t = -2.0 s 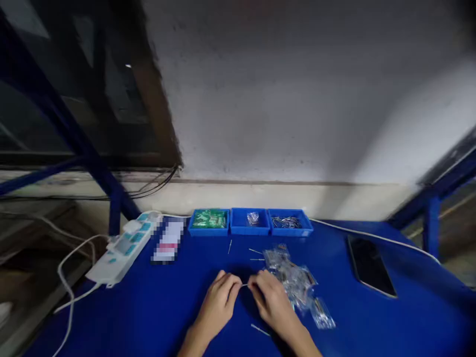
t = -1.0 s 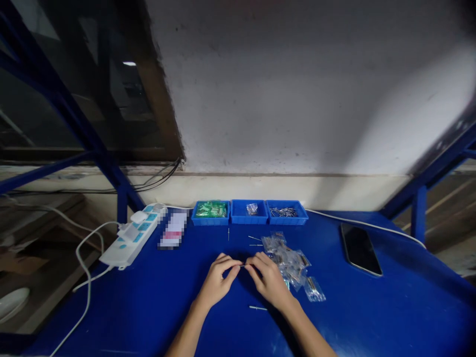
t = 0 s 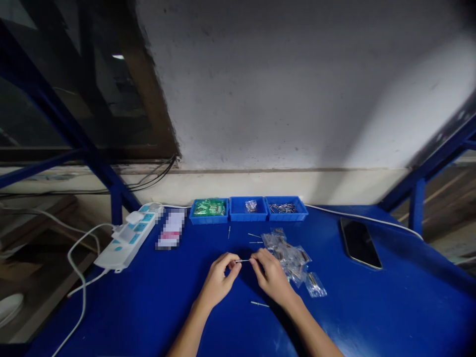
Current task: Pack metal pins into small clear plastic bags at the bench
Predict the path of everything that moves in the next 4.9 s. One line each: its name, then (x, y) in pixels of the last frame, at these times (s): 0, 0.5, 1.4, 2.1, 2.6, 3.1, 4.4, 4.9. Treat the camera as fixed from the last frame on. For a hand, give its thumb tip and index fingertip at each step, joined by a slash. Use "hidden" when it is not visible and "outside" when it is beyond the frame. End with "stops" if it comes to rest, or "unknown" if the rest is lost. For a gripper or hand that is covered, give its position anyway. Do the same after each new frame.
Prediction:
left hand: (240, 262)/(242, 266) (236, 259)/(237, 271) (235, 260)/(233, 273) (234, 259)/(233, 271) (236, 260)/(236, 270) (237, 262)/(238, 269) (238, 262)/(239, 268) (237, 261)/(240, 261)
right hand: (253, 259)/(251, 265) (250, 263)/(247, 261) (248, 268)/(247, 270) (248, 268)/(246, 266) (250, 263)/(247, 268) (249, 265)/(248, 269) (248, 265)/(247, 262) (250, 262)/(247, 266)

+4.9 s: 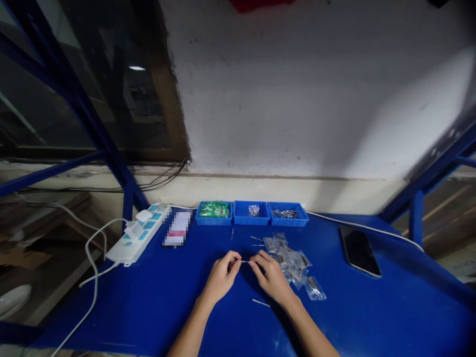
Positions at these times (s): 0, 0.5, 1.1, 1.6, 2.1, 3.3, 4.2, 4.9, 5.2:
left hand: (240, 261)/(242, 261) (238, 259)/(239, 271) (240, 260)/(240, 269) (241, 262)/(242, 265) (239, 260)/(240, 270) (240, 261)/(242, 265) (240, 261)/(242, 266) (240, 262)/(241, 268) (241, 262)/(242, 262)

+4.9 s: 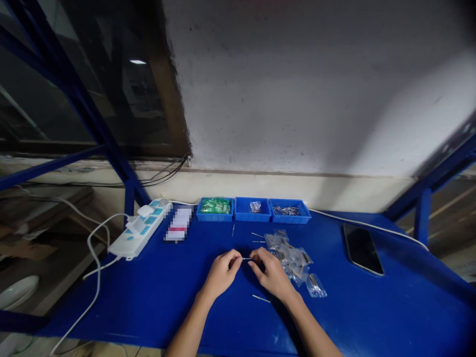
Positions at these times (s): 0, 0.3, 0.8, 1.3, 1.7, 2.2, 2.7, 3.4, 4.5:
thin metal pin: (246, 259) (247, 257) (246, 258) (246, 259) (271, 236) hidden hidden hidden hidden
thin metal pin: (233, 229) (233, 229) (233, 229) (233, 229) (233, 229) (238, 230) (250, 234) (247, 240) (249, 239)
left hand: (241, 258)/(242, 263) (241, 258)/(243, 257) (241, 258)/(242, 262) (242, 258)/(243, 263) (234, 240)/(232, 238) (234, 232)/(234, 234) (244, 237)/(246, 240) (245, 240)/(246, 241) (246, 236)/(247, 237)
right hand: (252, 261)/(251, 260) (253, 258)/(251, 261) (251, 260)/(250, 259) (252, 259)/(250, 263) (273, 238)/(272, 238) (301, 214)/(303, 208) (255, 239)/(251, 234) (254, 240)/(252, 243) (255, 237)/(255, 244)

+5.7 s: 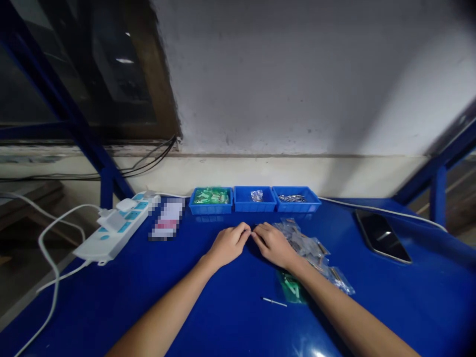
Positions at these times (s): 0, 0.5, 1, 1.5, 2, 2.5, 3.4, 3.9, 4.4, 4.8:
left hand: (249, 232)/(252, 234) (247, 233)/(250, 239) (246, 235)/(252, 238) (245, 240)/(252, 243) (250, 240)/(252, 249) (244, 236)/(251, 240) (250, 238)/(256, 237) (249, 234)/(253, 235) stops

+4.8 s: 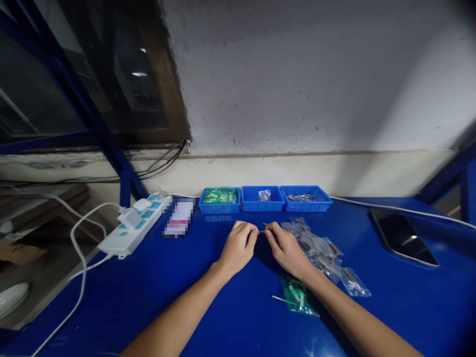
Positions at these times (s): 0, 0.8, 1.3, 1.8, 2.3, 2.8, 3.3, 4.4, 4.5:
left hand: (255, 230)/(258, 234) (253, 228)/(253, 240) (257, 232)/(257, 234) (256, 230)/(254, 243) (258, 233)/(262, 234) (257, 232)/(263, 230) (258, 232)/(264, 228) (255, 229)/(259, 238) (255, 230)/(261, 225)
right hand: (266, 232)/(265, 236) (265, 234)/(263, 236) (267, 231)/(266, 240) (266, 231)/(264, 233) (267, 230)/(275, 245) (269, 227)/(272, 245) (269, 227)/(269, 244) (265, 233)/(270, 250) (266, 232)/(271, 253)

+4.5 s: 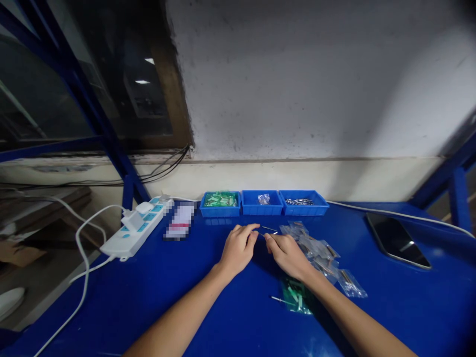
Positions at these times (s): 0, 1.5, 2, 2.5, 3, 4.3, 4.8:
thin metal pin: (262, 235) (266, 229) (278, 208) (266, 222) (257, 234) (256, 236) (258, 238)
small clear plastic bag: hidden hidden (273, 254) (265, 244) hidden (265, 243) (265, 243)
left hand: (256, 232)/(261, 227) (287, 304)/(278, 272) (267, 261)/(266, 260) (260, 245)/(261, 247) (252, 233)/(254, 236) (250, 233)/(257, 235) (253, 236)/(259, 238)
right hand: (266, 235)/(271, 255) (270, 229)/(270, 231) (279, 216)/(277, 216) unknown

